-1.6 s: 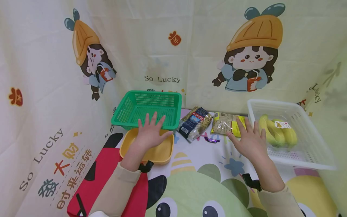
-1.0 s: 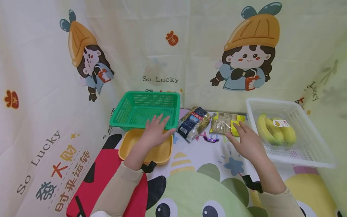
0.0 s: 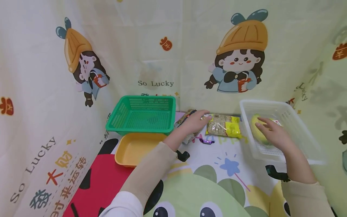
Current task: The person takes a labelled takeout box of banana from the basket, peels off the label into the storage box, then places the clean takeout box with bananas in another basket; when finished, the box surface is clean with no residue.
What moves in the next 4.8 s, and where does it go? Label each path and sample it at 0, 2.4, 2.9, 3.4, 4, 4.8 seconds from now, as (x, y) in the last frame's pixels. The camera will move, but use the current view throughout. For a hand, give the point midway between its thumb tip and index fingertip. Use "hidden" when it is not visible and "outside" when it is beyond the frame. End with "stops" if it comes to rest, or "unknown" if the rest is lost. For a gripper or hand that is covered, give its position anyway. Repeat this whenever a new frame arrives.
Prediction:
clear plastic box of bananas: (268, 129) (274, 124) (267, 115) (242, 118) (215, 126) (205, 136)
white banana label sticker: (276, 123) (277, 117) (271, 106) (245, 109) (216, 120) (204, 128)
left hand: (212, 115) (275, 133) (261, 120) (231, 123) (201, 131) (185, 130)

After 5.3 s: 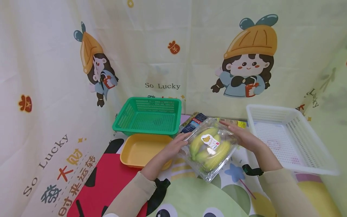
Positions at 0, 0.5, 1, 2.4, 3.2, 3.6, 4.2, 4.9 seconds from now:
clear plastic box of bananas: (210, 148) (210, 146) (205, 139) (207, 161) (204, 161) stops
white banana label sticker: (210, 142) (212, 139) (207, 136) (206, 158) (203, 158) stops
left hand: (190, 137) (181, 129) (180, 128) (182, 148) (179, 147) stops
right hand: (225, 124) (230, 128) (233, 133) (230, 149) (227, 148) (227, 150) (229, 162) (217, 155)

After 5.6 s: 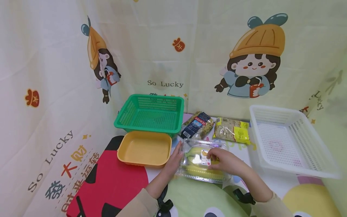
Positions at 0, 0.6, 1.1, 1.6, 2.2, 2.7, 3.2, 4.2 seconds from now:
white banana label sticker: (205, 157) (205, 157) (205, 155) (205, 155) (205, 153) (206, 151) (209, 153) (210, 151)
right hand: (209, 166) (210, 166) (210, 160) (209, 159) (210, 158) (211, 152) stops

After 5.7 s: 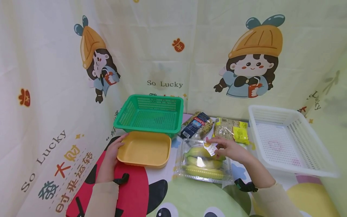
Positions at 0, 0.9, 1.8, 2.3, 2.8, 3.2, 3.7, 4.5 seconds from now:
white banana label sticker: (210, 148) (176, 134) (147, 142) (142, 146) stops
right hand: (210, 148) (177, 134) (147, 142) (141, 146) (141, 148) (142, 149) (143, 150) (146, 148)

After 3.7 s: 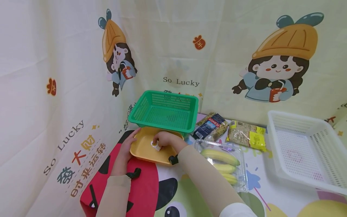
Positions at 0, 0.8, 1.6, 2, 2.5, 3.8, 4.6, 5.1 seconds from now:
left hand: (137, 134) (137, 134) (137, 134) (137, 134) (137, 134) (131, 130) (192, 149) (194, 148)
right hand: (155, 147) (158, 145) (169, 141) (202, 140) (240, 148) (242, 155) stops

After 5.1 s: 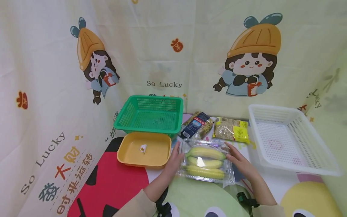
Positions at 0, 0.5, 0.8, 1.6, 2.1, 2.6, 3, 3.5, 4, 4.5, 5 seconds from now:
clear plastic box of bananas: (205, 161) (205, 161) (205, 161) (206, 160) (205, 152) (192, 132) (181, 126) (170, 118) (161, 113) (156, 111) (155, 113)
left hand: (181, 148) (181, 148) (181, 148) (181, 148) (180, 139) (167, 121) (158, 117) (146, 109) (139, 103) (134, 104) (133, 105)
right hand: (227, 150) (227, 150) (227, 150) (228, 149) (228, 138) (218, 126) (205, 120) (191, 112) (181, 106) (172, 106) (167, 110)

